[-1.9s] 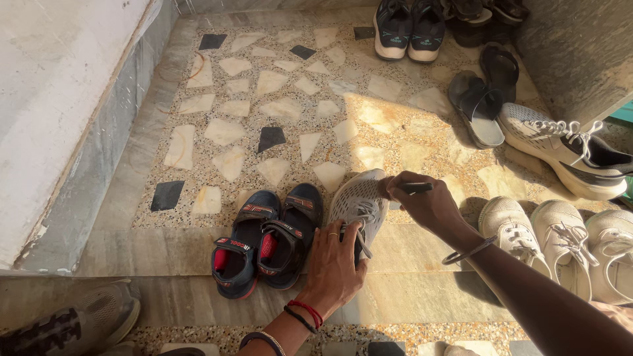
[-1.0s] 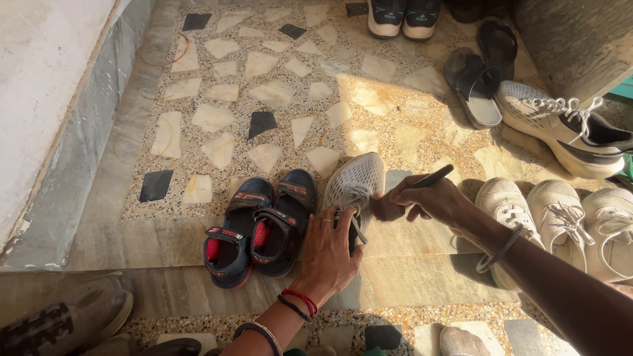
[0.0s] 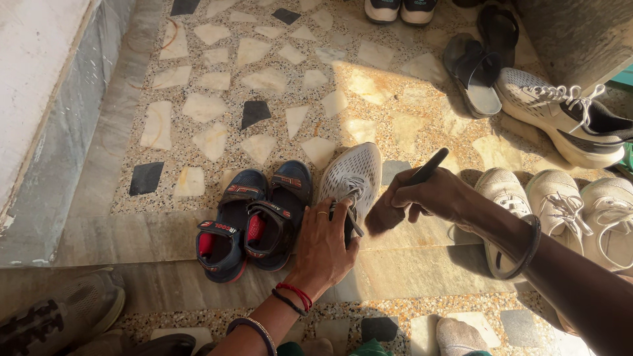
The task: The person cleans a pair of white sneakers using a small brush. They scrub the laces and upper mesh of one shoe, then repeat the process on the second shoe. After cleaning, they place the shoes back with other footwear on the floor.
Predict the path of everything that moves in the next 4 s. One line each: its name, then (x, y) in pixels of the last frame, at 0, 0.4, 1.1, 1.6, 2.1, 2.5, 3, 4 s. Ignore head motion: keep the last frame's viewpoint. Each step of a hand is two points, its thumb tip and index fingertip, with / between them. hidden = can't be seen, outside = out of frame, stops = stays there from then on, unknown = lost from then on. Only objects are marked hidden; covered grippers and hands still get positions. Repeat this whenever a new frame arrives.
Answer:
small red paintbrush with dark handle: (404, 194) (407, 162) (390, 174) (390, 176) (397, 209) (375, 245) stops
left hand: (357, 239)/(346, 198) (356, 238)/(348, 200) (358, 239)/(345, 196) (359, 237)/(328, 183) (337, 211)/(335, 196) (315, 199)/(322, 194) (337, 202)/(333, 199) (335, 205)/(329, 195)
right hand: (394, 199)/(390, 203) (397, 167)/(395, 164) (378, 180)/(375, 178) (382, 183)/(377, 183) (404, 224)/(385, 204) (346, 204)/(347, 202) (348, 205)/(348, 200) (340, 212)/(347, 202)

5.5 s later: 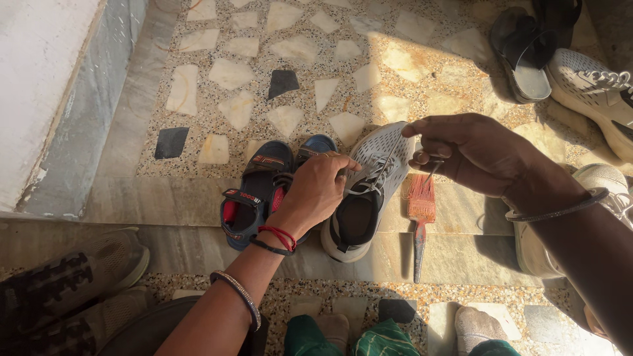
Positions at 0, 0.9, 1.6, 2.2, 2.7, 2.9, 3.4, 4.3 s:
left hand: (343, 178)/(354, 171) (358, 177)/(357, 175) (375, 181)/(367, 172) (358, 179)/(355, 167) (371, 183)/(372, 168) (365, 178)/(361, 179) (329, 152)/(328, 156) (362, 178)/(364, 170)
right hand: (420, 122)/(400, 133) (374, 191)/(385, 186) (371, 183)/(379, 185) (382, 195)/(388, 187) (378, 185)/(383, 192) (404, 163)/(400, 172) (473, 120)/(461, 123) (380, 185)/(385, 185)

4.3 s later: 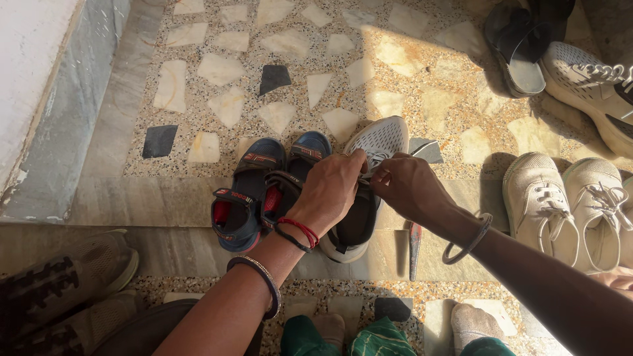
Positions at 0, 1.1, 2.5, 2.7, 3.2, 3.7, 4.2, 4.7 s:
white mesh sneaker with laces: (363, 185) (361, 188) (358, 189) (363, 190) (367, 196) stops
left hand: (356, 175)/(359, 167) (340, 173)/(342, 172) (336, 190)/(334, 173) (339, 188)/(338, 173) (345, 176)/(349, 172) (351, 175)/(351, 171) (365, 189)/(357, 177) (358, 204)/(348, 184)
right hand: (375, 182)/(380, 182) (391, 193)/(392, 184) (366, 181)/(375, 183) (374, 174)/(368, 181) (386, 190)/(390, 183) (395, 193)/(394, 188) (384, 180)/(387, 176) (372, 200)/(390, 184)

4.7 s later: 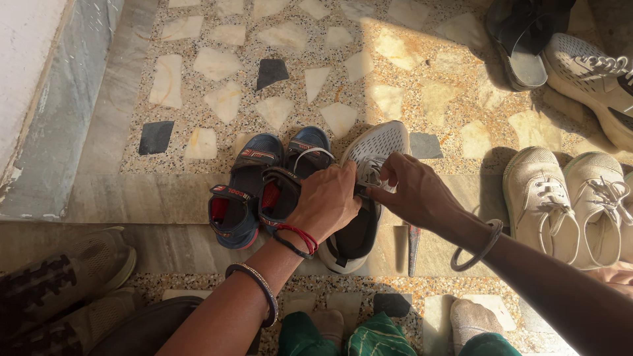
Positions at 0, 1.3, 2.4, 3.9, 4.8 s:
white mesh sneaker with laces: (363, 193) (368, 181) (376, 187) (385, 186) (383, 197)
left hand: (357, 199)/(347, 179) (343, 187)/(336, 188) (349, 179)/(344, 163) (423, 145)/(400, 153) (425, 87)/(410, 108)
right hand: (372, 194)/(389, 179) (394, 191)/(400, 182) (424, 183)/(425, 183) (415, 84)/(409, 113) (391, 147)/(386, 139)

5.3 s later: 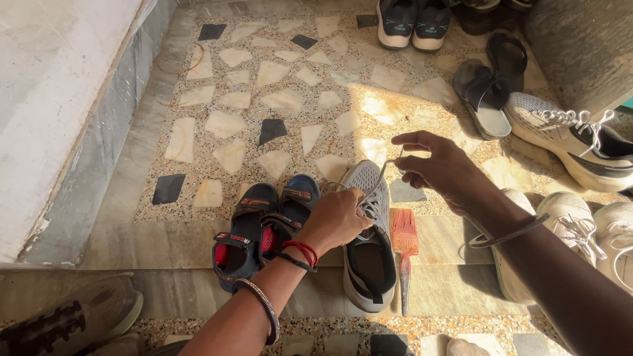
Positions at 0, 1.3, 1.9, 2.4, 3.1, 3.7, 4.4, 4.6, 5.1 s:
left hand: (369, 223)/(360, 205) (362, 216)/(366, 209) (365, 231)/(357, 223) (362, 222)/(353, 223) (321, 219)/(323, 218) (369, 218)/(370, 216) (366, 212)/(359, 221) (364, 211)/(355, 216) (364, 214)/(363, 217)
right hand: (397, 161)/(394, 145) (381, 203)/(382, 200) (375, 233)/(377, 219) (372, 236)/(377, 224) (416, 231)/(416, 228) (374, 212)/(379, 217) (370, 226)/(368, 218) (365, 227)/(370, 220) (376, 212)/(370, 204)

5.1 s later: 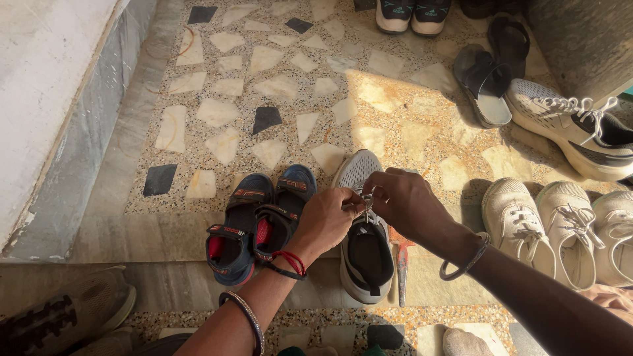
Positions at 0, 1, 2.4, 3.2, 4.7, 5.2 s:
left hand: (362, 205)/(361, 208) (381, 296)/(370, 270) (351, 219)/(348, 223) (367, 214)/(356, 217) (357, 214)/(362, 224) (346, 217)/(346, 208)
right hand: (374, 203)/(369, 195) (383, 239)/(385, 238) (384, 238)/(382, 237) (367, 212)/(368, 207) (367, 224)/(375, 215) (387, 222)/(395, 220)

